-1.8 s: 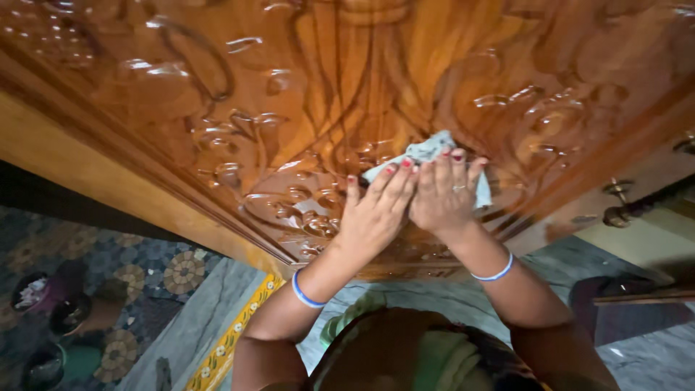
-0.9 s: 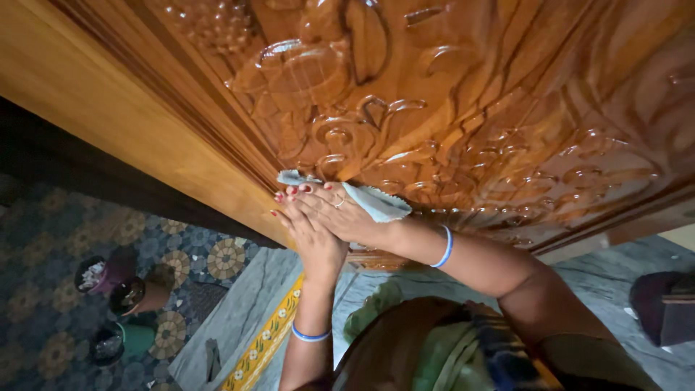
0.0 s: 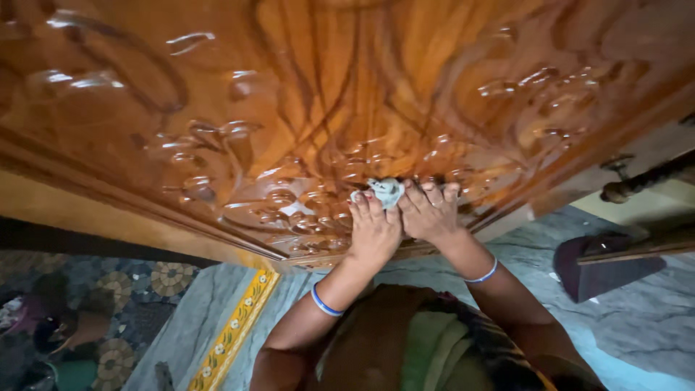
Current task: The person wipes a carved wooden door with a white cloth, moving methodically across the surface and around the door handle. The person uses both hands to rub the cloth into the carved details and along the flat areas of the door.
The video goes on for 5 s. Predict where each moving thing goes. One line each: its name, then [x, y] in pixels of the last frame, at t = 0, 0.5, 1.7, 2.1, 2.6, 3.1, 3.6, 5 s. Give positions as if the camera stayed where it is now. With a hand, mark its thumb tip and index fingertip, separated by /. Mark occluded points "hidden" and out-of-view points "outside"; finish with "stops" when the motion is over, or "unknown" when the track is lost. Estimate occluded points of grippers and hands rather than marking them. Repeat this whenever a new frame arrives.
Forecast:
white cloth: [387, 193] [526, 178] [359, 222] [269, 203] [273, 215] [279, 193] [356, 196] [439, 207]
left hand: [392, 211]/[387, 194] [498, 208]/[521, 184] [356, 255]/[351, 233] [282, 231]/[253, 214] [277, 235]/[263, 219] [288, 221]/[266, 206] [352, 219]/[354, 202] [441, 242]/[450, 217]
right hand: [398, 203]/[397, 183] [500, 196]/[550, 181] [353, 242]/[345, 223] [269, 233]/[248, 218] [262, 239]/[247, 223] [278, 218]/[267, 198] [356, 212]/[354, 195] [453, 217]/[463, 209]

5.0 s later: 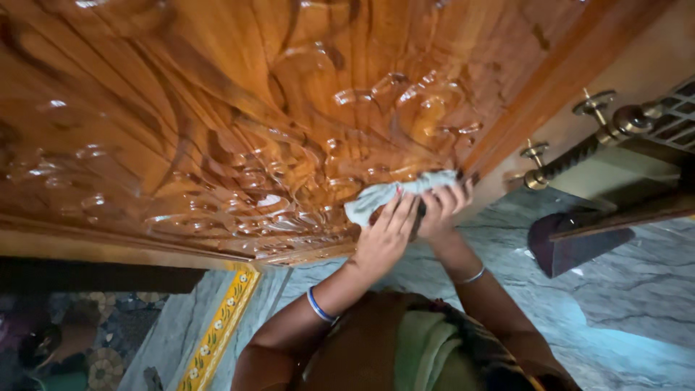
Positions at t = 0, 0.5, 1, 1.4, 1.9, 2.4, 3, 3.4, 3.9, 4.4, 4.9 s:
white cloth: [397, 192] [498, 92] [429, 186] [419, 192] [385, 182] [354, 195] [250, 214] [288, 232] [378, 213] [447, 180] [442, 180]
left hand: [403, 226]/[409, 201] [440, 144]/[472, 110] [413, 216]/[421, 192] [400, 226]/[405, 200] [361, 219]/[365, 195] [337, 230]/[337, 208] [259, 242]/[249, 232] [295, 248]/[284, 235] [367, 236]/[372, 214] [413, 220]/[422, 195] [425, 234]/[425, 203]
right hand: [413, 201]/[421, 192] [491, 133]/[534, 96] [415, 194]/[432, 179] [401, 199]/[416, 179] [371, 196]/[379, 185] [349, 214]/[349, 202] [250, 241]/[236, 226] [293, 247]/[281, 237] [374, 225]/[371, 215] [411, 190]/[414, 175] [421, 195]/[438, 179]

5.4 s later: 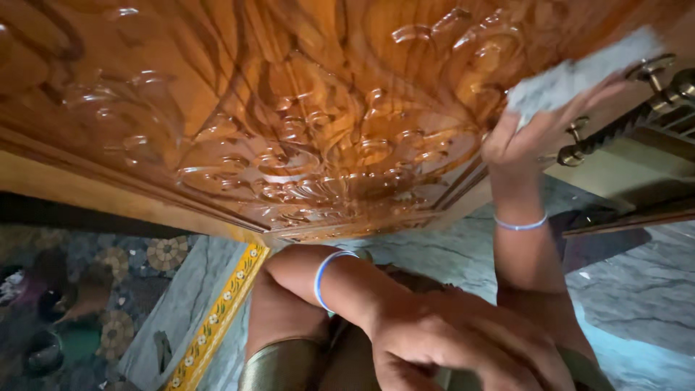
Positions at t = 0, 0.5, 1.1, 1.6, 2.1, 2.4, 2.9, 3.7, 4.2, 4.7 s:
white cloth: [578, 76] [532, 125] [426, 113] [271, 5] [195, 48] [74, 5] [104, 124] [252, 20] [390, 2] [475, 21]
left hand: outside outside outside [213, 388]/outside [260, 313]/[299, 266] [210, 238]/[197, 192] [119, 161]/[93, 123] [296, 113]/[250, 32] [415, 101]/[400, 16] [493, 112]/[499, 31]
right hand: [516, 115]/[584, 94] [491, 146]/[542, 136] [391, 142]/[433, 116] [289, 57]/outside [193, 116]/[170, 55] [89, 120]/[26, 58] [149, 171]/[100, 145] [273, 109]/[248, 60] [375, 67]/[378, 24] [464, 66]/[483, 33]

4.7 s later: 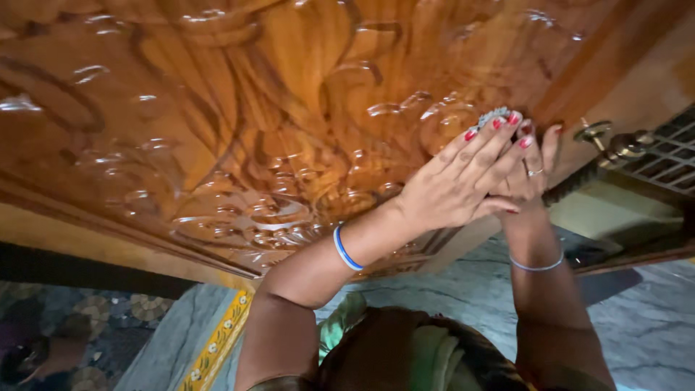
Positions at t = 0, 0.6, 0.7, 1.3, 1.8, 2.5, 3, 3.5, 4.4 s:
white cloth: [494, 118] [546, 101] [541, 120] [477, 182] [413, 214] [295, 242] [273, 212] [293, 213] [239, 249]
left hand: [521, 204]/[523, 135] [495, 196]/[506, 154] [498, 202]/[507, 157] [495, 325]/[533, 308] outside [371, 273]/[365, 254] [328, 240]/[318, 219] [301, 246]/[280, 217] [260, 261]/[231, 248]
right hand: [483, 152]/[501, 126] [485, 136]/[514, 112] [464, 151]/[492, 129] [448, 201]/[461, 184] [399, 209]/[410, 186] [326, 240]/[318, 214] [278, 228]/[266, 202] [265, 236]/[249, 210] [230, 268]/[211, 251]

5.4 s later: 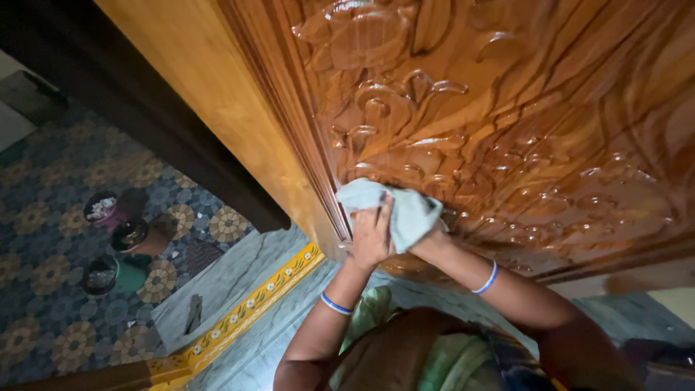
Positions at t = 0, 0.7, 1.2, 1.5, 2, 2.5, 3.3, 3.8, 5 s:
white cloth: [395, 209] [453, 223] [504, 240] [546, 231] [625, 246] [627, 276] [622, 272] [670, 165] [524, 130]
left hand: [396, 229]/[387, 196] [441, 240]/[455, 216] [487, 253]/[501, 240] [530, 241]/[545, 224] [589, 254]/[592, 228] [587, 293]/[570, 278] [652, 333]/[667, 304] [677, 255]/[685, 196] [535, 181]/[527, 124]
right hand: [387, 222]/[382, 201] [442, 225]/[441, 210] [482, 224]/[486, 208] [526, 210]/[537, 194] [586, 218]/[605, 204] [598, 244]/[619, 234] [581, 263]/[604, 241] [642, 194]/outside [530, 155]/[563, 120]

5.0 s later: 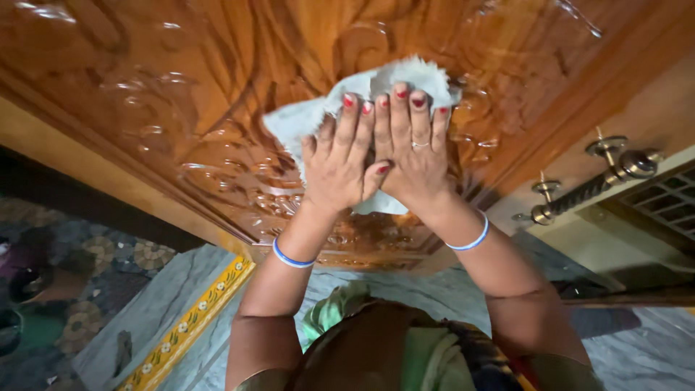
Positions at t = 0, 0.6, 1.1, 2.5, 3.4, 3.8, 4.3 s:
white cloth: [364, 114] [269, 102] [225, 136] [458, 52] [552, 84] [556, 102] [503, 175]
left hand: [385, 159]/[364, 108] [286, 145]/[254, 93] [252, 173]/[206, 150] [478, 92]/[485, 41] [563, 125]/[590, 93] [624, 159]/[642, 132] [630, 142]/[653, 127]
right hand: [379, 136]/[389, 99] [278, 127]/[268, 86] [232, 162]/[190, 132] [507, 66]/outside [643, 71]/[621, 42] [639, 98]/[642, 87] [551, 164]/[571, 149]

